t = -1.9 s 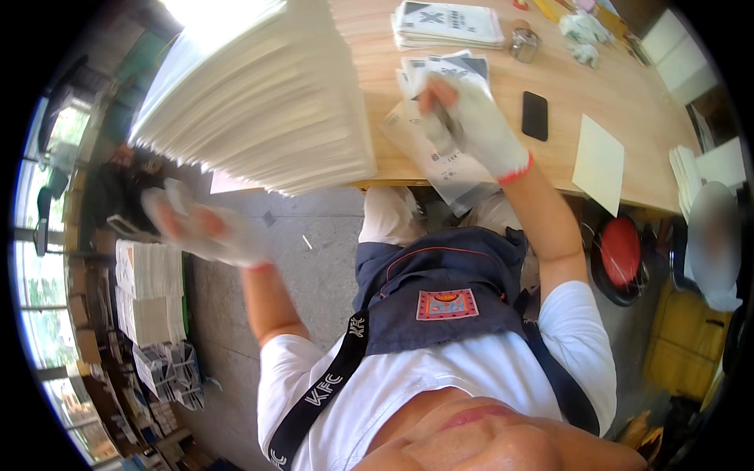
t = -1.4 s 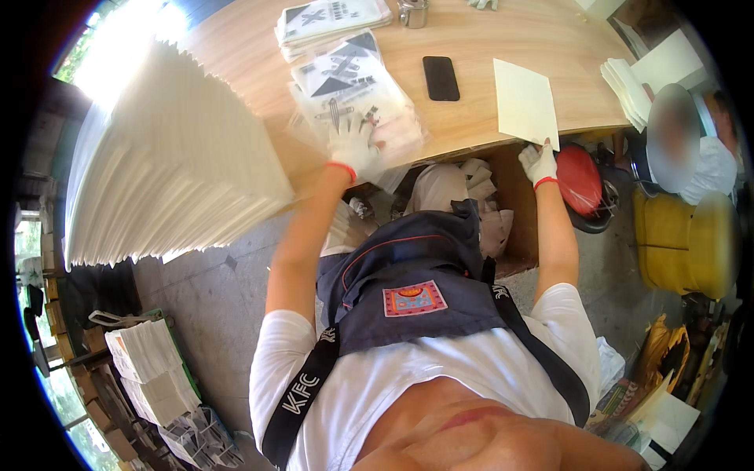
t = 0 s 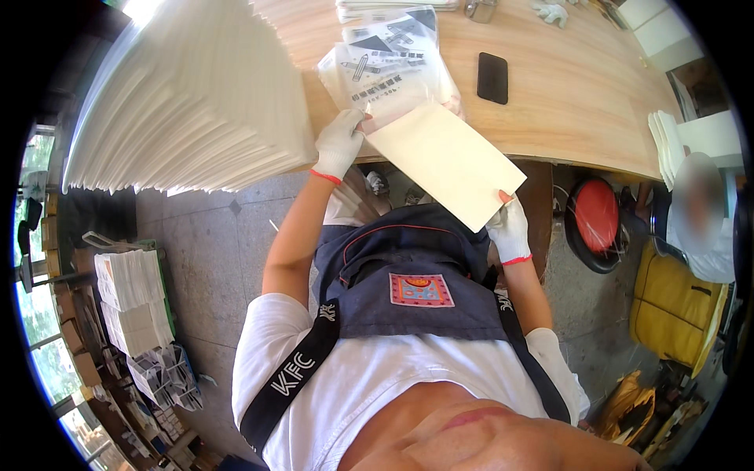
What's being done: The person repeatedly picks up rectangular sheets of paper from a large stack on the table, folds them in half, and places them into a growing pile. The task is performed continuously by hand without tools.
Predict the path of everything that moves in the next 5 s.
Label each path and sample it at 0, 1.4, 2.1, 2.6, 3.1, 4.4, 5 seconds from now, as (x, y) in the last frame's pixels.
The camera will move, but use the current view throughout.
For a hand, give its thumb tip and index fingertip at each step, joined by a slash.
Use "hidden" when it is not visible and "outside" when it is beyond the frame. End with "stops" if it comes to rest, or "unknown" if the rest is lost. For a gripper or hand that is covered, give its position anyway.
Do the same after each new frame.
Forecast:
cream paper sheet: (445, 162) (406, 110) (400, 108) (399, 113) (392, 126) (101, 71) (136, 57)
clear printed plastic bag: (379, 82) (406, 108) (402, 110) (400, 117) (391, 126) (109, 66) (139, 57)
left hand: (357, 132)/(364, 123) (417, 184)/(423, 180) (375, 177)/(380, 178) (364, 182)/(364, 173) (358, 172)/(351, 178) (66, 164)/(83, 130) (63, 199)/(79, 137)
right hand: (501, 190)/(495, 176) (447, 165)/(436, 160) (389, 183)/(390, 176) (508, 216)/(515, 208) (442, 160)/(449, 166) outside outside

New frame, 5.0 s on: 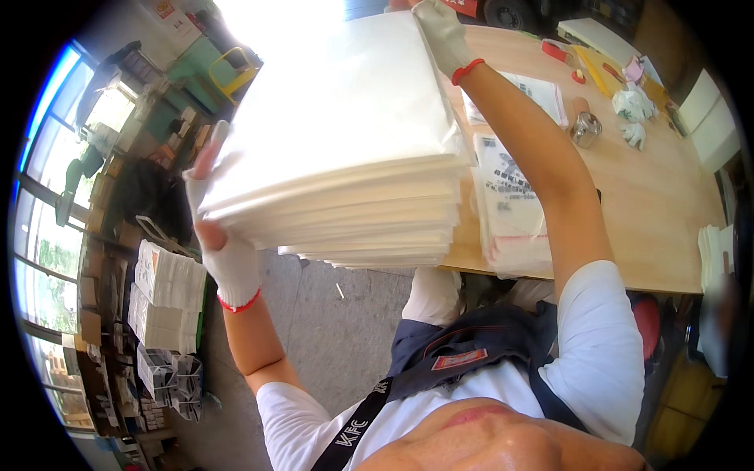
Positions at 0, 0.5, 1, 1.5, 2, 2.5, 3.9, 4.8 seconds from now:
cream paper sheet: (336, 100) (313, 77) (313, 77) hidden hidden hidden hidden hidden
clear printed plastic bag: (336, 100) (313, 77) (313, 77) hidden hidden hidden hidden hidden
small stack of cream paper sheets: (714, 253) (714, 253) (714, 253) (714, 253) (714, 253) (709, 269) (658, 245) (647, 241)
left hand: (200, 228)/(218, 146) (198, 174)/(196, 134) (417, 319)/(415, 300) (600, 293)/(618, 271) (621, 289)/(638, 272) (623, 290)/(642, 277) (610, 268)/(620, 240) (514, 306)/(529, 295)
right hand: (403, 5)/(391, 18) (417, 86)/(418, 38) (621, 263)/(616, 254) (682, 319)/(682, 314) (698, 304)/(696, 302) (700, 302)/(695, 301) (637, 292)/(639, 286) (640, 275)/(636, 274)

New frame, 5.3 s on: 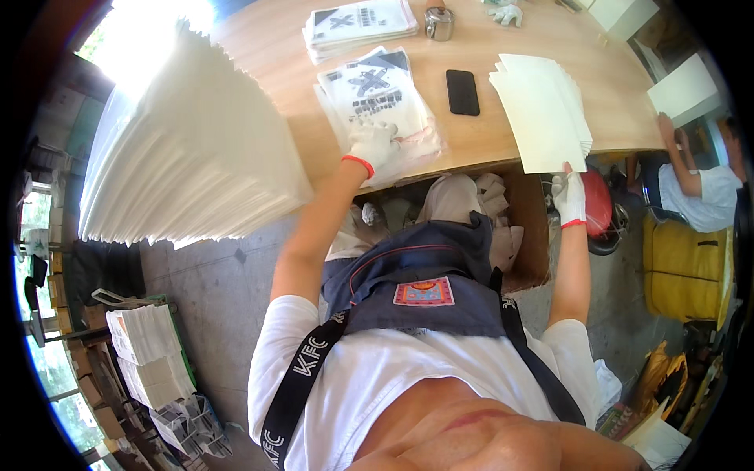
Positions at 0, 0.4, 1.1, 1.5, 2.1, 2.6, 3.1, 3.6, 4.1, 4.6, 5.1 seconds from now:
cream paper sheet: (540, 118) (474, 148) (428, 168) (433, 169) (402, 166) (382, 141) (383, 142) (386, 140) (383, 143) stops
clear printed plastic bag: (377, 104) (373, 106) (376, 109) (370, 111) (390, 148) (384, 144) (384, 143) (387, 142) (384, 147) stops
left hand: (392, 146)/(393, 134) (366, 134)/(369, 128) (347, 136)/(358, 124) (364, 167)/(360, 142) (409, 205)/(411, 197) (375, 208)/(379, 210) (373, 207)/(380, 208) (366, 209)/(376, 212) (363, 212)/(369, 214) (361, 218)/(364, 220) (363, 217)/(360, 213)
right hand: (567, 162)/(563, 157) (537, 176)/(530, 157) (483, 197)/(475, 184) (483, 199)/(478, 185) (443, 206)/(436, 201) (399, 204)/(394, 202) (386, 218)/(387, 209) (384, 214)/(386, 208) (425, 203)/(418, 197) (529, 201)/(528, 201) (440, 191)/(435, 181)

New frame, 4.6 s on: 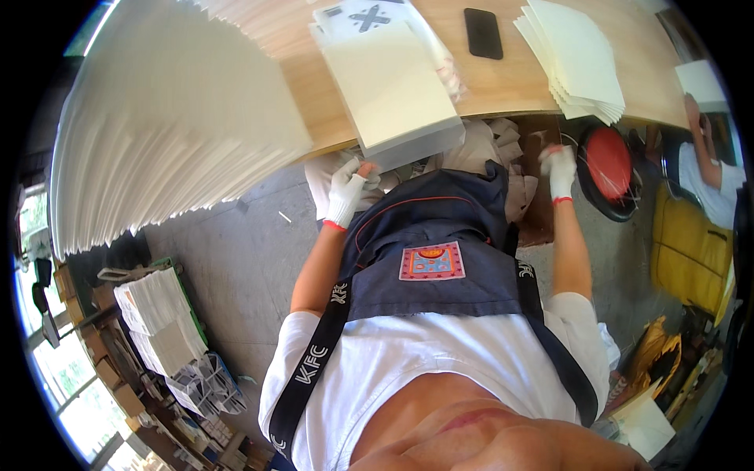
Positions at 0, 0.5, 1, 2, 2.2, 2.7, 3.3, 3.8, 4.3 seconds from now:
cream paper sheet: (391, 85) (389, 85) (383, 104) hidden hidden hidden hidden hidden hidden
clear printed plastic bag: (394, 91) (391, 88) (383, 104) hidden hidden hidden hidden hidden hidden
cream paper sheet: hidden hidden hidden hidden hidden (585, 58) (583, 75) (531, 84) (445, 119)
left hand: (367, 165)/(371, 167) (369, 164)/(366, 161) (352, 154)/(348, 160) (46, 203)/(48, 193) (86, 229)/(87, 201) (327, 201)/(329, 192) (386, 92)/(381, 81) (361, 84)/(369, 68) (350, 79)/(356, 75)
right hand: (550, 156)/(549, 155) (456, 138)/(452, 127) (448, 124)/(452, 129) (99, 54)/(129, 52) (167, 10)/(192, 34) (578, 106)/(568, 107) (577, 111)/(570, 111) (580, 132)/(577, 113) (500, 153)/(496, 139)

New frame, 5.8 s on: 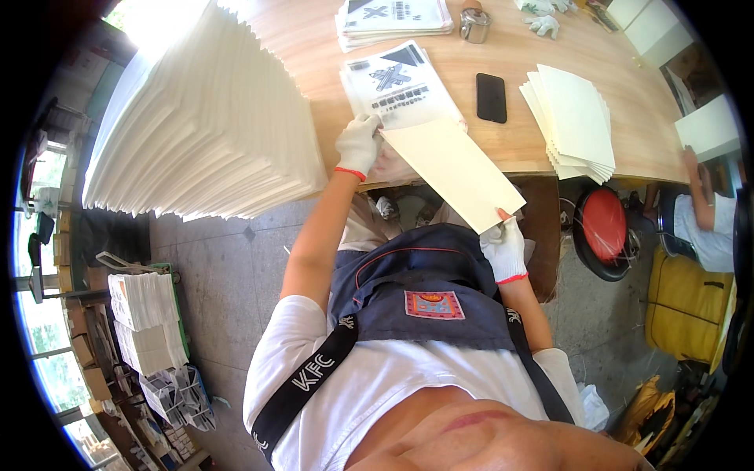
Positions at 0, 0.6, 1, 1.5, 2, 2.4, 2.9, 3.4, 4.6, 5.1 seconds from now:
cream paper sheet: (452, 172) (443, 175) (432, 185) (411, 135) (411, 133) (409, 135) (407, 139) (402, 155) (135, 78) hidden
clear printed plastic bag: (401, 97) (386, 111) (409, 143) (411, 140) (411, 139) (409, 139) (407, 145) (402, 155) (134, 79) hidden
left hand: (375, 133)/(380, 125) (388, 160)/(376, 138) (425, 198)/(427, 184) (406, 203)/(417, 205) (381, 204)/(388, 205) (377, 204)/(385, 205) (376, 206)/(383, 196) (370, 199)/(365, 202) (92, 177)/(93, 160) (309, 240)/(310, 234)
right hand: (500, 209)/(496, 205) (488, 213)/(483, 205) (466, 221)/(459, 210) (436, 206)/(425, 198) (406, 203)/(403, 198) (443, 203)/(440, 200) (485, 208)/(485, 189) (450, 187)/(454, 189) (212, 45)/(228, 65) (560, 165)/(552, 160)

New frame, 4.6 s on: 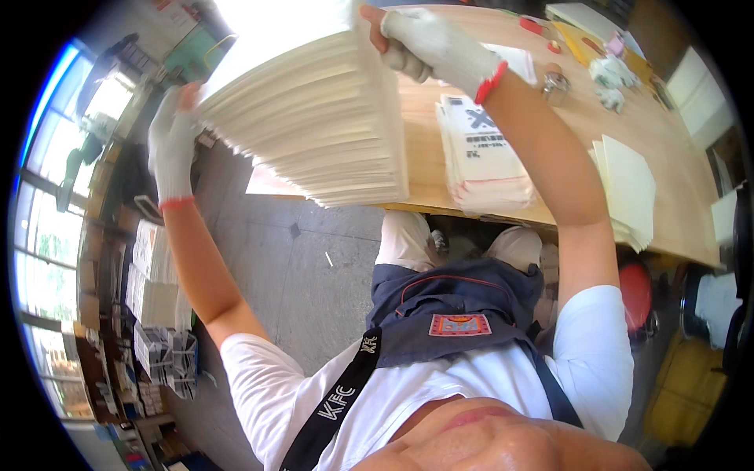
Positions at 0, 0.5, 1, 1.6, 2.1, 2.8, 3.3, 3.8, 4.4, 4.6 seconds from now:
cream paper sheet: hidden (631, 189) (630, 191) (618, 206) (518, 222) (516, 219) (507, 216) (523, 224) (530, 208) (526, 206)
clear printed plastic bag: (485, 153) (485, 153) (485, 153) (494, 147) (497, 140) (490, 143) (476, 144) (472, 143) (474, 137) (477, 138)
left hand: (201, 99)/(204, 85) (370, 245)/(373, 240) (491, 190)/(493, 179) (463, 172)/(467, 164) (460, 164)/(466, 161) (454, 176)/(455, 175) (462, 188)/(464, 185) (470, 189)/(471, 175) (470, 183)/(469, 173) (455, 181)/(458, 172)
right hand: (377, 35)/(383, 58) (609, 230)/(603, 225) (617, 221)/(613, 222) (625, 249)/(626, 241) (548, 260)/(546, 247) (539, 257)/(535, 252) (535, 253)/(530, 248) (559, 244)/(555, 235) (573, 225)/(565, 219) (567, 230)/(560, 223)

